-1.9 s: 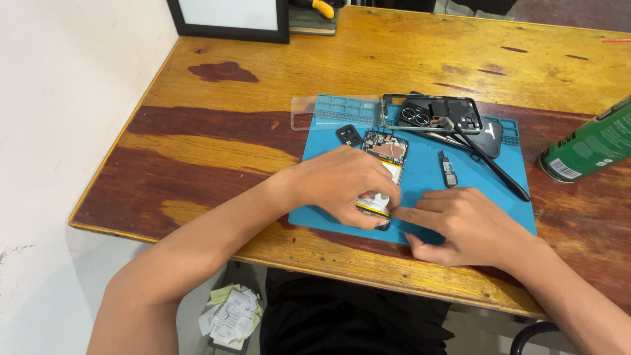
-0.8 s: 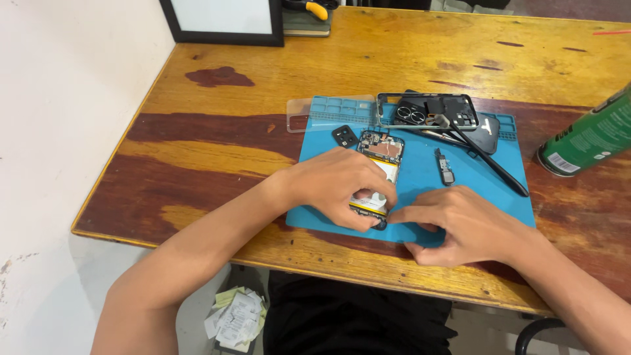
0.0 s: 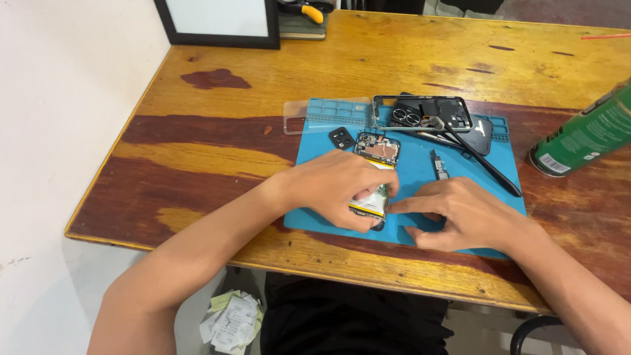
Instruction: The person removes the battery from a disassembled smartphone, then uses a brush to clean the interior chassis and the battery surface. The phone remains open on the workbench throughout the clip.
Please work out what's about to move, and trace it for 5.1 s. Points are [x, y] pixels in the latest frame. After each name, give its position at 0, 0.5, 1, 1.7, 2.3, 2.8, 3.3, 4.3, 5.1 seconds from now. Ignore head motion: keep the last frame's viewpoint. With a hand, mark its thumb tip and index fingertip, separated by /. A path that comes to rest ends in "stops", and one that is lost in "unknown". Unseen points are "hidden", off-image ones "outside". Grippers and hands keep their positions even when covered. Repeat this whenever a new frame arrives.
left hand: [370, 228]/[385, 198] [375, 224]/[379, 197] [370, 223]/[378, 196] [366, 220]/[383, 200] [366, 222]/[385, 200] [371, 215]/[385, 201] [365, 231]/[384, 203] [364, 229]/[381, 201] [359, 227]/[381, 199]
right hand: [413, 234]/[391, 212] [414, 232]/[390, 208] [414, 231]/[388, 204] [411, 233]/[387, 209] [410, 245]/[388, 219] [408, 249]/[385, 222] [413, 248]/[385, 222] [407, 247]/[381, 213] [402, 248]/[375, 218]

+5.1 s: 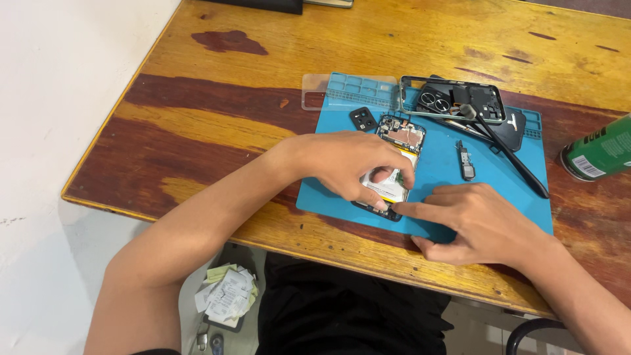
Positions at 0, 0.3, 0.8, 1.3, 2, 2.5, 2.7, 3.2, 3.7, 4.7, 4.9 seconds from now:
open smartphone chassis: [390, 169] [390, 169] [390, 169] [390, 169] [390, 169] [390, 169] [390, 169] [390, 169] [384, 183] [357, 220] [357, 219]
left hand: [378, 217]/[404, 190] [378, 216]/[403, 190] [377, 215]/[404, 190] [383, 206]/[405, 189] [385, 207]/[407, 188] [381, 198]/[406, 191] [383, 200]/[407, 190] [377, 216]/[406, 193] [378, 169]/[395, 148] [361, 139]/[345, 157] [357, 152]/[353, 148]
right hand: [420, 242]/[395, 209] [421, 244]/[397, 210] [420, 239]/[394, 206] [422, 244]/[399, 201] [420, 249]/[397, 211] [424, 249]/[393, 216] [423, 251]/[391, 215] [423, 252]/[392, 216] [435, 213]/[427, 176] [381, 277]/[397, 242] [377, 285]/[359, 237]

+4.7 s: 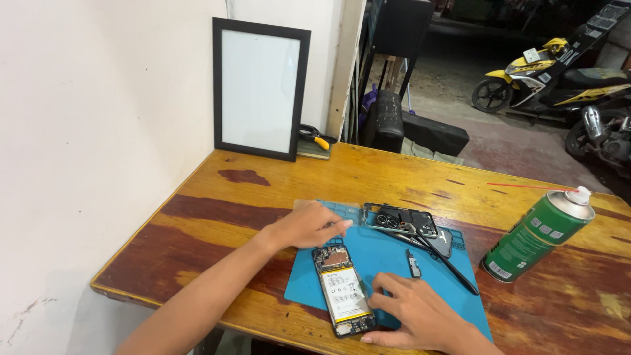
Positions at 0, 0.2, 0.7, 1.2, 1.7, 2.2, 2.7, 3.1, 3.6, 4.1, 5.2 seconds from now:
open smartphone chassis: [344, 290] [345, 289] [348, 285] [377, 275] [384, 280] [387, 289] stops
white phone battery with yellow edges: [345, 295] [345, 295] [345, 295] [345, 295] [345, 295] [345, 295] [345, 295] [345, 295] [345, 295] [345, 295] [400, 286]
black cleaning brush: [444, 259] [444, 259] [444, 259] [444, 259] [454, 251] [431, 279] [415, 274] [416, 275] [423, 259] [407, 265] [408, 263]
left hand: [348, 224]/[335, 239] [344, 234]/[341, 232] [345, 239]/[346, 235] [350, 252]/[343, 238] [349, 294]/[350, 249] [353, 241]/[343, 238] [352, 242]/[343, 236] [352, 244]/[342, 237] [359, 263]/[360, 254] [358, 287]/[359, 259] [358, 287]/[370, 266]
right hand: [364, 340]/[377, 309] [361, 347]/[346, 304] [357, 351]/[333, 321] [407, 297]/[417, 292] [448, 245]/[454, 241] [407, 279]/[395, 266] [411, 280]/[407, 277] [417, 282]/[410, 277] [418, 265]/[418, 254] [399, 273]/[400, 265] [397, 285]/[401, 257]

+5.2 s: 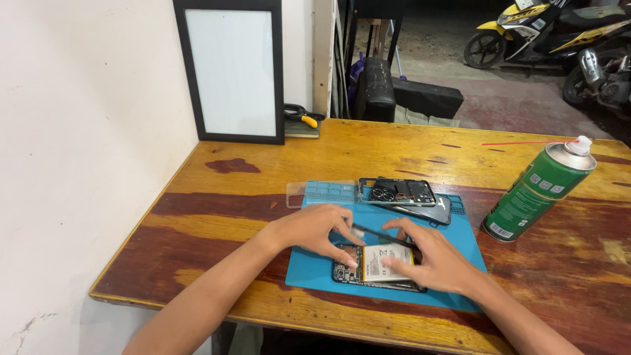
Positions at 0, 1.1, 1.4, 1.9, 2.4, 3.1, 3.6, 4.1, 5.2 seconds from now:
white phone battery with yellow edges: [388, 263] [389, 252] [395, 234] [397, 220] [360, 214] [371, 221] [372, 219] [373, 222] [354, 225]
black cleaning brush: [396, 240] [406, 233] [414, 215] [419, 224] [402, 210] [411, 214] stops
left hand: [348, 271]/[360, 247] [351, 271]/[355, 247] [352, 265]/[359, 239] [379, 235]/[385, 227] [356, 199]/[368, 199] [368, 213]/[375, 208] [370, 218]/[379, 205] [372, 222]/[383, 207] [358, 229]/[349, 224]
right hand: [388, 263]/[389, 234] [390, 253]/[394, 238] [401, 222]/[392, 230] [419, 209]/[390, 232] [413, 216]/[412, 232] [409, 220]/[413, 222] [409, 221]/[414, 226] [413, 221]/[418, 227] [417, 215]/[422, 219]

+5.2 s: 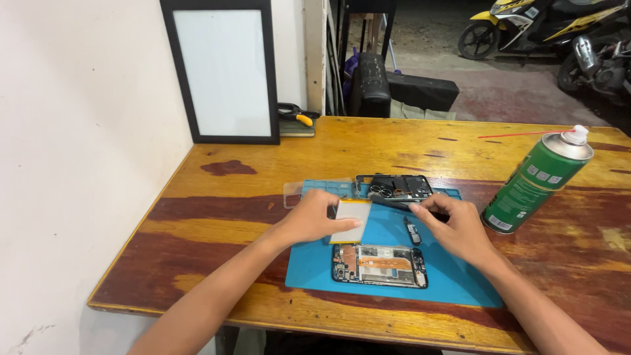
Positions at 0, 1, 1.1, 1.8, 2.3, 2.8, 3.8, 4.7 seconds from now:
white phone battery with yellow edges: [350, 221] [382, 222] [384, 224] [389, 222] [388, 225] [377, 235] [359, 221] [360, 220]
black cleaning brush: [412, 209] [411, 212] [412, 212] [413, 221] [407, 250] [388, 262] [410, 232] [415, 248]
left hand: [356, 224]/[347, 219] [367, 237]/[363, 234] [368, 240]/[366, 235] [370, 232]/[366, 230] [368, 235]/[363, 238] [368, 229]/[375, 221] [352, 210]/[358, 209] [357, 220]/[358, 204]
right hand: [414, 209]/[420, 213] [402, 219]/[402, 230] [404, 217]/[399, 227] [394, 232]/[401, 231] [393, 239]/[408, 235] [389, 257]/[389, 219] [395, 237]/[419, 234] [405, 248]/[430, 251]

